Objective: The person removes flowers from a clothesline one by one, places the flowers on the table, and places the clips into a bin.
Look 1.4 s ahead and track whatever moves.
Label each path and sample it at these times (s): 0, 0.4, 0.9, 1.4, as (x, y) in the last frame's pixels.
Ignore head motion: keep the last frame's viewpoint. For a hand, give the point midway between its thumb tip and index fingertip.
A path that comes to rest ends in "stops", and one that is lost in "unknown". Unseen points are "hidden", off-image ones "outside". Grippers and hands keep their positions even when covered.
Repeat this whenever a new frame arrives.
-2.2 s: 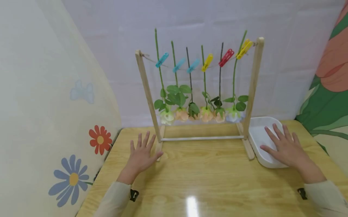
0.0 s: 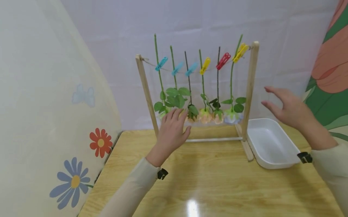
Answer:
left hand: (178, 118) (185, 112) (195, 103) (205, 96)
right hand: (250, 96) (251, 81) (250, 63) (248, 50)

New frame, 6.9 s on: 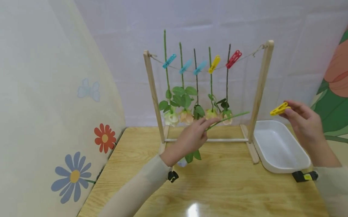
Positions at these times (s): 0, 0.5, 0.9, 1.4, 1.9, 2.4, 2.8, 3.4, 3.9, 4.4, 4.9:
pale blue rose with green stem: (203, 131) (199, 139) (198, 144) (197, 147) (197, 147) (197, 147) stops
yellow clothespin: (280, 109) (279, 117) (279, 120) (280, 123) (277, 126) (278, 129) (278, 133) (279, 135) (271, 146) stops
left hand: (200, 126) (199, 134) (201, 140) (201, 144) (202, 143) (202, 144) (204, 146) (203, 149) (203, 149) (202, 145) (200, 140)
right hand: (271, 106) (271, 114) (272, 118) (272, 120) (270, 122) (270, 125) (269, 127) (268, 128) (267, 126) (263, 121) (261, 117)

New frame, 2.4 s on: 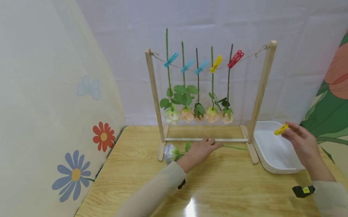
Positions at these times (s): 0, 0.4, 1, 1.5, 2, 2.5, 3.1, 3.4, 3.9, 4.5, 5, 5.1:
yellow clothespin: (282, 130) (282, 134) (281, 137) (273, 148) stops
left hand: (203, 145) (204, 147) (203, 151) (203, 151) (202, 147) (200, 141) (201, 133) (203, 129) (206, 123) (209, 108) (210, 96) (210, 94)
right hand: (272, 126) (271, 129) (269, 130) (268, 128) (264, 123) (262, 118) (258, 109) (255, 102) (250, 91) (243, 75) (239, 62) (239, 59)

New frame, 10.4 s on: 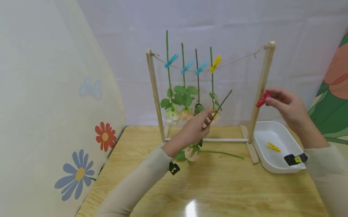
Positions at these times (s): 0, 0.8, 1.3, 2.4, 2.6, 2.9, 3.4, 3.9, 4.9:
peach rose with dark stem: (206, 128) (201, 141) (200, 150) (200, 156) (200, 156) (203, 162) (202, 166) stops
red clothespin: (263, 99) (273, 115) (277, 125) (280, 143) (280, 144) (276, 156) stops
left hand: (202, 118) (199, 134) (199, 144) (201, 153) (201, 152) (202, 153) (199, 151) (199, 135) (197, 100)
right hand: (252, 97) (262, 112) (263, 122) (262, 143) (262, 145) (263, 144) (257, 135) (249, 120) (233, 86)

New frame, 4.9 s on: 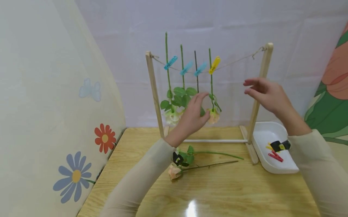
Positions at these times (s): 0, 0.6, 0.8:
left hand: (197, 101) (198, 90) (197, 87)
right hand: (232, 87) (225, 72) (222, 67)

